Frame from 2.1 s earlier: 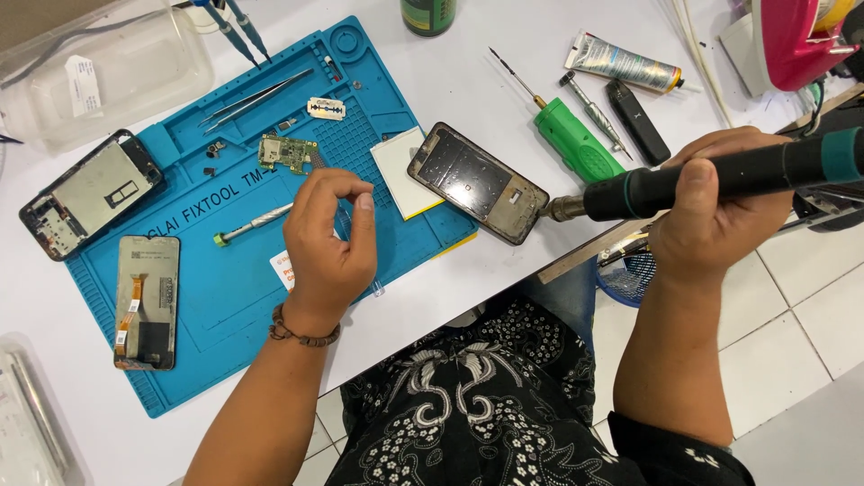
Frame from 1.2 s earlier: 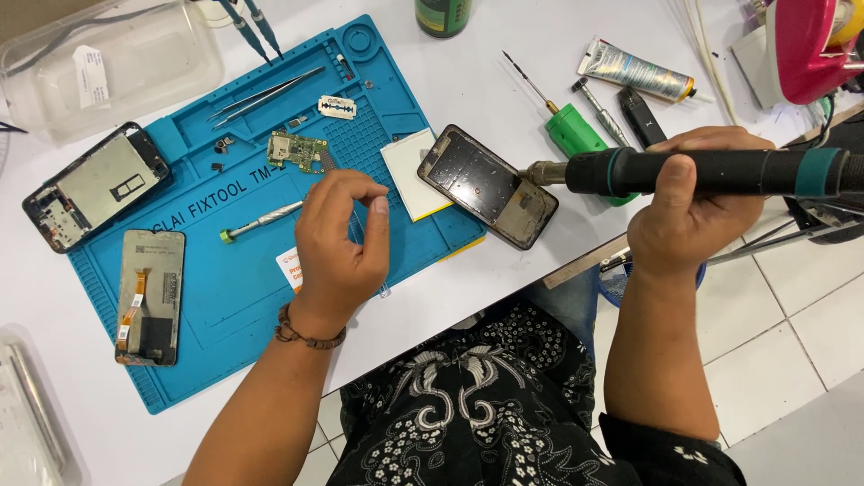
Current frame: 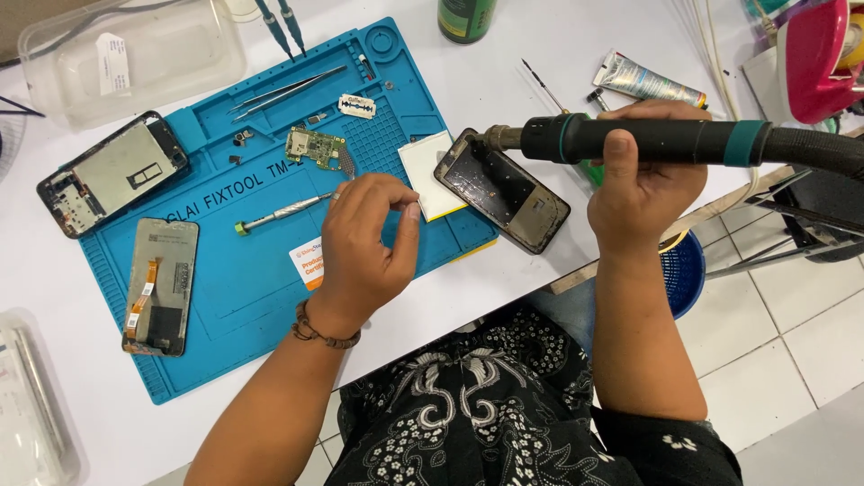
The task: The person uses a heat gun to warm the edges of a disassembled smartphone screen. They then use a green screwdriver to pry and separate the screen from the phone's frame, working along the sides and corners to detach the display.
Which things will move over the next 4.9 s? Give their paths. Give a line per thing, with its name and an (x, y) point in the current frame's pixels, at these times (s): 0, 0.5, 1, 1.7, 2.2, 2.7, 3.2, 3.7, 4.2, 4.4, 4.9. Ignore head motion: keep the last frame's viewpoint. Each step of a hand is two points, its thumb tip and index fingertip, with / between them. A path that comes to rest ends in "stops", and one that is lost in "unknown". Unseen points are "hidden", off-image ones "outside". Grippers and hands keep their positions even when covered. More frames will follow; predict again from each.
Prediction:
black and teal heat gun: (629, 140) (669, 161) (709, 175) (733, 187) (732, 193) (710, 209) (752, 195) (746, 196) (706, 210) (701, 208) (662, 192)
right hand: (620, 127)/(633, 116) (666, 143)/(669, 141) (705, 154)/(699, 157) (730, 163)/(724, 172) (725, 170)/(722, 181) (696, 184)/(691, 191) (749, 171)/(737, 179) (744, 172)/(734, 181) (694, 188)/(688, 190) (689, 187)/(682, 186) (652, 174)/(650, 171)

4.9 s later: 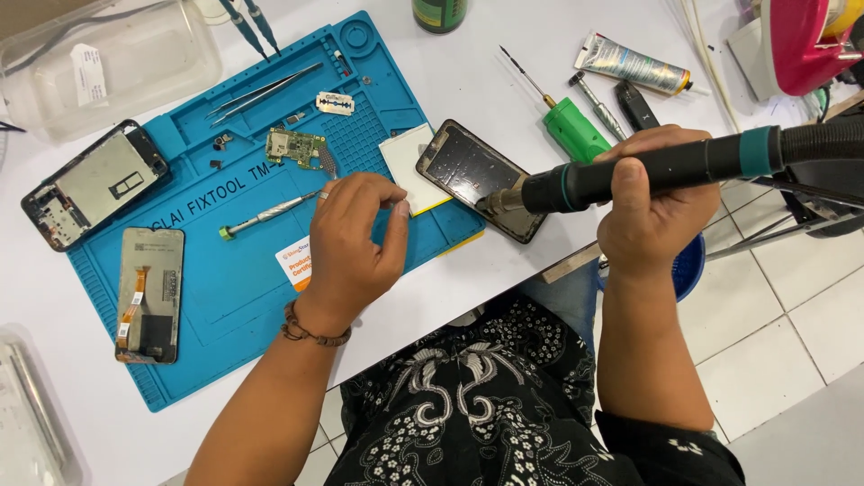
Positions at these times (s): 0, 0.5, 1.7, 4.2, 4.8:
black and teal heat gun: (641, 173) (586, 145) (612, 149) hidden hidden
black and gray phone frame: (483, 181) (483, 181) (483, 181) (450, 172) (365, 185)
green-handled screwdriver tool: (575, 130) (575, 130) (575, 130) (575, 130) (579, 156)
left hand: (400, 203)/(404, 204) (394, 199)/(397, 187) (393, 199)/(397, 186) (434, 172)/(390, 120) (335, 177)/(329, 153)
right hand: (630, 155)/(629, 153) (575, 128)/(580, 121) (601, 125)/(604, 123) outside (577, 177)/(598, 147)

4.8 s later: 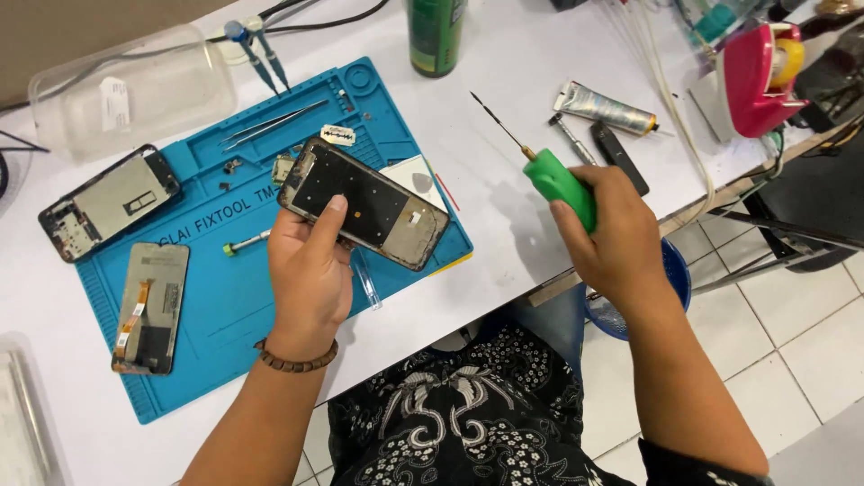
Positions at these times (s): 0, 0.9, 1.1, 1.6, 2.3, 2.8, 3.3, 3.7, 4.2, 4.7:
black and gray phone frame: (363, 204) (360, 212) (361, 211) (364, 213) (370, 217) (375, 224) (388, 248) (389, 285) (397, 312) (401, 303)
green-handled screwdriver tool: (559, 184) (521, 255) (515, 251) (502, 242) (487, 230) (483, 223) (510, 215) (561, 218) (582, 211) (563, 240)
left hand: (336, 195)/(331, 175) (331, 209)/(325, 184) (334, 214)/(328, 189) (339, 216)/(333, 199) (348, 218)/(345, 202) (352, 219)/(349, 203) (372, 232)/(372, 204) (384, 259)/(393, 233) (400, 288)/(416, 270) (409, 283)/(411, 285)
right hand: (556, 201)/(574, 176) (512, 266)/(523, 237) (506, 262)/(515, 234) (490, 255)/(498, 227) (475, 245)/(483, 216) (470, 236)/(479, 206) (495, 230)/(508, 198) (546, 241)/(561, 192) (568, 238)/(580, 184) (552, 267)/(558, 213)

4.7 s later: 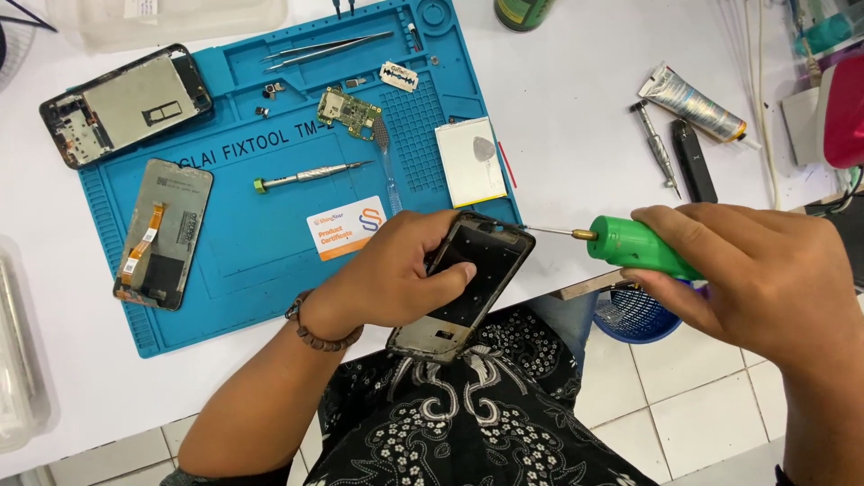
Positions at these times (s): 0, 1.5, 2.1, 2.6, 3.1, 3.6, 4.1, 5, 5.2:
black and gray phone frame: (462, 286) (461, 308) (457, 163) (413, 165) (420, 172) (427, 177) (432, 181) (441, 191) (437, 187)
green-handled screwdriver tool: (632, 244) (532, 218) (585, 197) (607, 258) (595, 246) (576, 230) (559, 217) (538, 205) (534, 202)
left hand: (474, 266)/(474, 267) (484, 284)/(501, 262) (430, 196)/(445, 135) (416, 180)/(399, 141) (426, 186)/(417, 152) (432, 191)/(432, 172) (438, 199)/(439, 172) (446, 205)/(445, 186) (443, 202)/(441, 182)
right hand: (629, 274)/(649, 217) (517, 263)/(520, 215) (537, 223)/(557, 188) (605, 278)/(607, 235) (589, 264)/(606, 232) (571, 248)/(586, 217) (554, 235)/(571, 204) (535, 223)/(549, 192) (532, 220)/(544, 191)

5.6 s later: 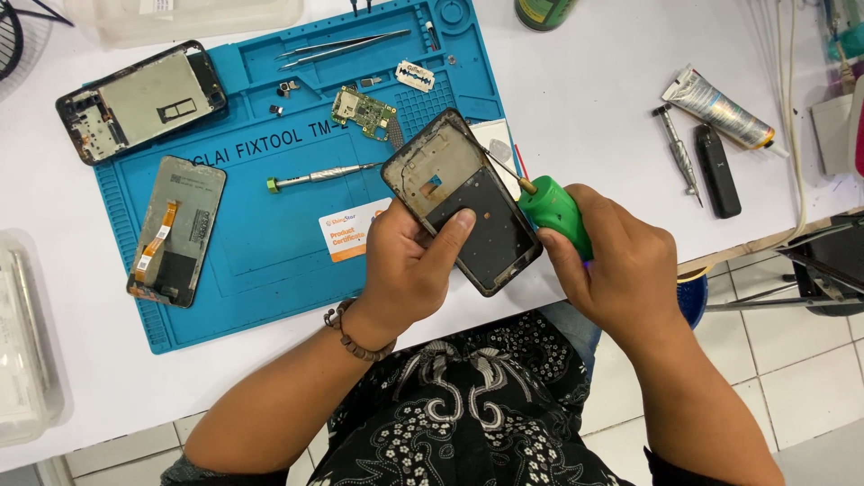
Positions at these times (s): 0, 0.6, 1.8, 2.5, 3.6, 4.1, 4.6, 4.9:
black and gray phone frame: (462, 203) (468, 209) (485, 280) (484, 285) (485, 276) (488, 264) (491, 263) (489, 253)
green-handled screwdriver tool: (553, 209) (571, 224) (655, 244) (636, 254) (629, 253) (609, 256) (607, 245) (631, 247)
left hand: (466, 215)/(465, 189) (472, 222)/(473, 185) (485, 284)/(497, 276) (486, 288)/(492, 283) (487, 277)/(493, 272) (485, 262)/(499, 252) (486, 263)/(503, 248) (487, 255)/(508, 226)
right hand: (548, 228)/(564, 197) (564, 243)/(581, 211) (642, 274)/(678, 217) (626, 282)/(655, 228) (621, 279)/(652, 229) (601, 278)/(626, 236) (593, 270)/(619, 230) (626, 261)/(635, 226)

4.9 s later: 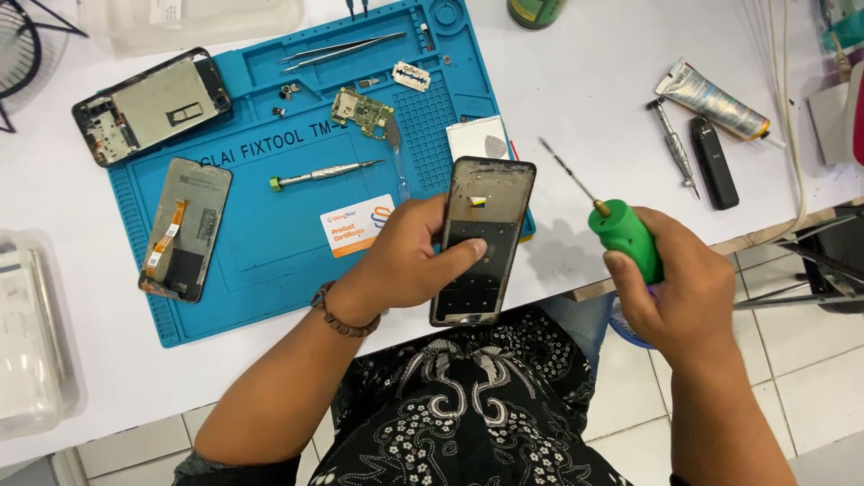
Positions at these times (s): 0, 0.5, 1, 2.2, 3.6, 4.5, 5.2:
black and gray phone frame: (482, 242) (481, 243) (475, 259) (476, 250) (412, 178) (391, 166) (418, 182)
green-handled screwdriver tool: (624, 235) (600, 242) (640, 228) (611, 234) (541, 268) (544, 271) (539, 251)
left hand: (479, 243)/(501, 215) (481, 229)/(502, 201) (477, 248)/(503, 222) (476, 238)/(496, 218) (404, 166)/(412, 178) (376, 168)/(386, 164) (408, 179)/(418, 196)
right hand: (618, 249)/(628, 214) (595, 256)/(611, 225) (627, 250)/(655, 206) (602, 250)/(623, 217) (536, 284)/(544, 256) (540, 286)/(548, 259) (531, 267)/(542, 238)

